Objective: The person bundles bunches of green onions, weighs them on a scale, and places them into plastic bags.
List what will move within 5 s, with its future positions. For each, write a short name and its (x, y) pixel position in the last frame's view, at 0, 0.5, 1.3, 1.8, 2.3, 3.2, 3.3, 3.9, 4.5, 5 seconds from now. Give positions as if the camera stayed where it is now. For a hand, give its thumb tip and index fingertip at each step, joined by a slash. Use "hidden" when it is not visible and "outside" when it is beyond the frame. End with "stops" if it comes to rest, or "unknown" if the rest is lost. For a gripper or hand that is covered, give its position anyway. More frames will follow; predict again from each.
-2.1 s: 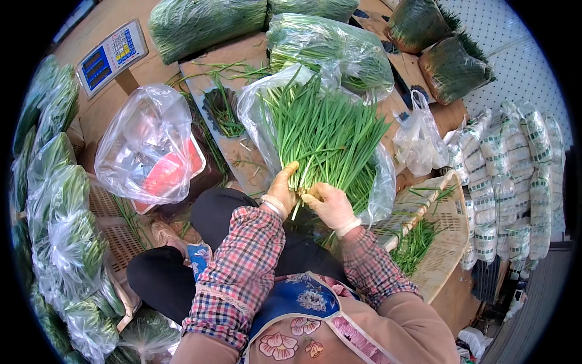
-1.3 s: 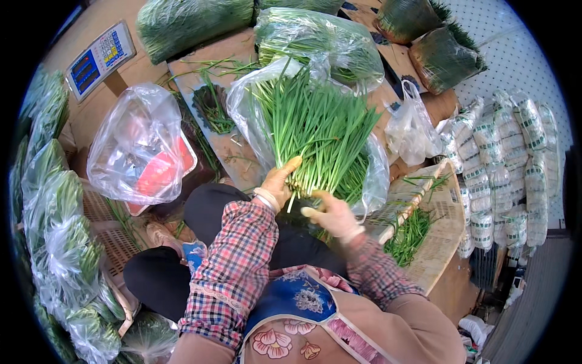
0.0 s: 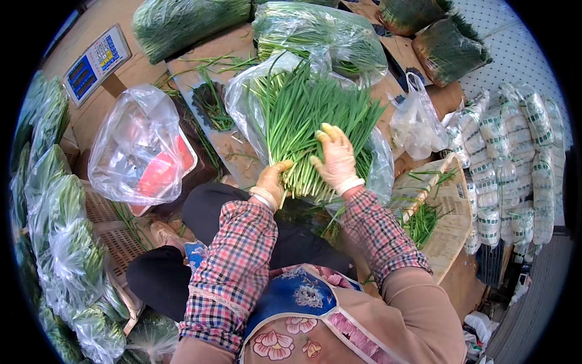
left hand: (288, 159)/(293, 158) (286, 156)/(291, 155) (285, 156)/(289, 157) (302, 171)/(297, 166) (292, 167)/(292, 167) (295, 166)/(297, 165) (293, 166)/(294, 165) (290, 162)/(291, 163) stops
right hand: (316, 157)/(321, 132) (315, 155)/(314, 148) (375, 112)/(370, 105) (438, 221)/(445, 211) (341, 116)/(345, 110) (306, 167)/(312, 158) (305, 166)/(310, 163) (411, 226)/(406, 223) (321, 195)/(329, 187) (321, 182)/(327, 174)

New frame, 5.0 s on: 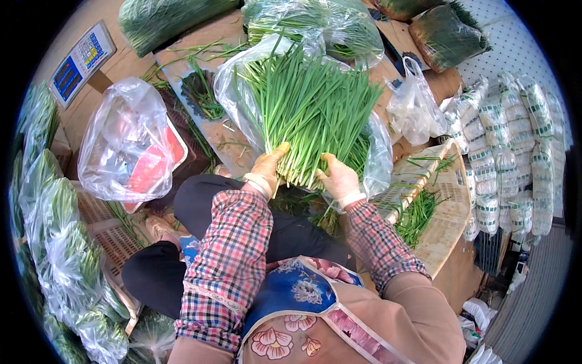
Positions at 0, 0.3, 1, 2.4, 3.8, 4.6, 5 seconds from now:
large bunch of green onions: (311, 118) (313, 119) (321, 120) (353, 144) (70, 179) (121, 186) (125, 159)
clear plastic bag: (126, 141) (126, 141) (126, 141) (126, 141) (139, 118) (134, 120) (122, 173)
left hand: (286, 145)/(290, 147) (289, 144)/(292, 147) (294, 143)/(292, 146) (339, 158)/(325, 153) (97, 172)/(91, 161) (97, 184)/(92, 169) (66, 234)/(58, 216)
right hand: (319, 169)/(325, 161) (334, 172)/(340, 173) (342, 168)/(339, 172) (339, 181)/(322, 175) (124, 157)/(101, 127) (169, 144)/(147, 135) (165, 140)/(150, 121)

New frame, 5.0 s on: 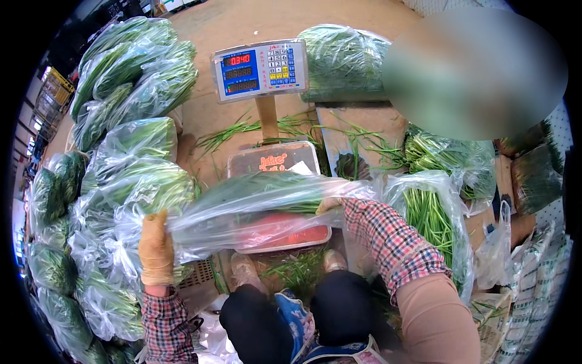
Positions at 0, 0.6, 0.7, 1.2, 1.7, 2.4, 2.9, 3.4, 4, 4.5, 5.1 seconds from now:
large bunch of green onions: (264, 200) (288, 198) stops
clear plastic bag: (255, 211) (290, 201) stops
small bunch of green onions: hidden hidden hidden hidden hidden hidden hidden (440, 238) (440, 234) (434, 229) (513, 265)
large open bag of green onions: (429, 227) (429, 227) (429, 227) (415, 240) (413, 238) (418, 241) (420, 240) (420, 244) (419, 243) (419, 240) (431, 250)
left hand: (162, 229)/(165, 208) (254, 261)/(247, 235) (333, 269)/(344, 249) (398, 285)/(392, 284) (398, 274)/(391, 271) (412, 275)/(406, 269) (414, 276)/(409, 272) (413, 272)/(407, 262) (419, 273)/(413, 264) (418, 272)/(412, 264) (407, 254)/(404, 251)
right hand: (315, 210)/(305, 180) (426, 265)/(428, 245) (450, 284)/(453, 269) (440, 313)/(444, 302) (427, 283)/(433, 270) (434, 240)/(445, 230) (418, 231)/(428, 220) (437, 209)/(442, 202) (440, 202)/(443, 191) (430, 197)/(433, 187) (556, 230)/(551, 217)

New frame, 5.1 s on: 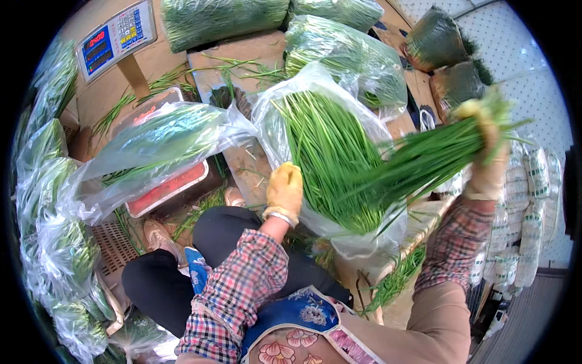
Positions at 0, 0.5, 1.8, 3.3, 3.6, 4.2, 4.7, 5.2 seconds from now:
large bunch of green onions: (162, 152) (162, 152) (162, 152) (162, 152) (139, 157) (143, 179) (142, 207) (126, 236)
clear plastic bag: (159, 155) (159, 155) (159, 155) (136, 154) (139, 156) (141, 168) (138, 200) (121, 224)
small bunch of green onions: (432, 157) (330, 165) (125, 53) (135, 147) (139, 148) (145, 171) (142, 197) hidden
left hand: (295, 171)/(293, 169) (302, 177)/(323, 185) (98, 200)/(70, 220) (103, 204)/(86, 211) (89, 198)/(89, 198) (54, 209)/(59, 209) (78, 241)/(71, 243) (121, 147)/(147, 124)
right hand: (487, 107)/(474, 96) (306, 215)/(309, 199) (138, 189)/(131, 178) (224, 135)/(252, 94) (219, 145)/(241, 122) (261, 64)/(248, 66) (269, 55)/(228, 57) (109, 174)/(94, 139)

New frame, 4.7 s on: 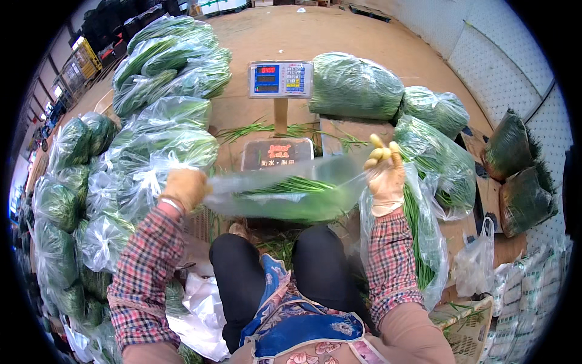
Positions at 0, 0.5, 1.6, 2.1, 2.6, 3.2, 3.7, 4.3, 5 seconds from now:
large bunch of green onions: (286, 195) (264, 196) (290, 195) (288, 199) (113, 225) (158, 237) (153, 241) stops
clear plastic bag: (286, 189) (277, 190) (295, 195) (296, 197) (110, 227) (147, 246) (142, 249) stops
clear plastic bag: hidden hidden hidden hidden hidden hidden (225, 306) (212, 297) (199, 315)
left hand: (211, 186)/(200, 183) (317, 152)/(324, 151) (286, 167)/(298, 167) (321, 182)/(319, 180) (130, 210)/(117, 186) (159, 251)/(151, 244) (219, 314)/(213, 321) (208, 301)/(214, 296) (176, 308)/(182, 315)
right hand: (392, 144)/(370, 138) (312, 158)/(298, 139) (349, 219)/(344, 216) (373, 193)/(377, 180) (238, 197)/(227, 182) (212, 236)/(213, 224) (215, 227)/(214, 220) (216, 291)/(214, 290) (208, 298)/(210, 288)

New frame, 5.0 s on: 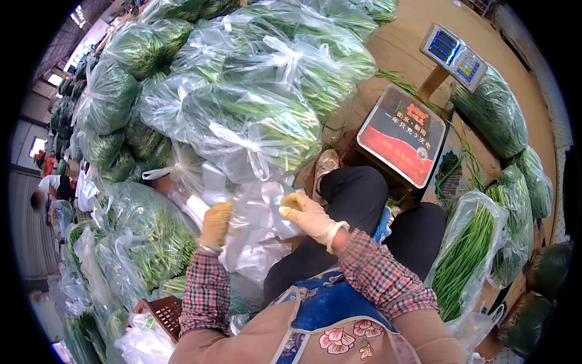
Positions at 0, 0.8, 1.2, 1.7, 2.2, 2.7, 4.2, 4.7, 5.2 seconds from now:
clear plastic bag: (255, 223) (354, 169) (422, 137) (441, 159) (389, 134) (408, 124) (414, 123) stops
handful of green onions: hidden hidden hidden hidden hidden (469, 258) (470, 248) (465, 243) (482, 259)
left hand: (233, 203)/(233, 213) (349, 153)/(349, 151) (397, 153)/(402, 136) (434, 152)/(448, 112) (350, 100)/(354, 93) (389, 96)/(388, 95) (417, 127)/(419, 105) (422, 138)/(428, 119) (483, 225)/(481, 220)
right hand: (281, 211)/(284, 200) (417, 162)/(406, 171) (472, 180)/(466, 170) (484, 173)/(493, 168) (475, 242)/(482, 239) (461, 244)/(491, 241) (482, 219)/(488, 227) (477, 219)/(482, 223) (488, 248)/(500, 245)

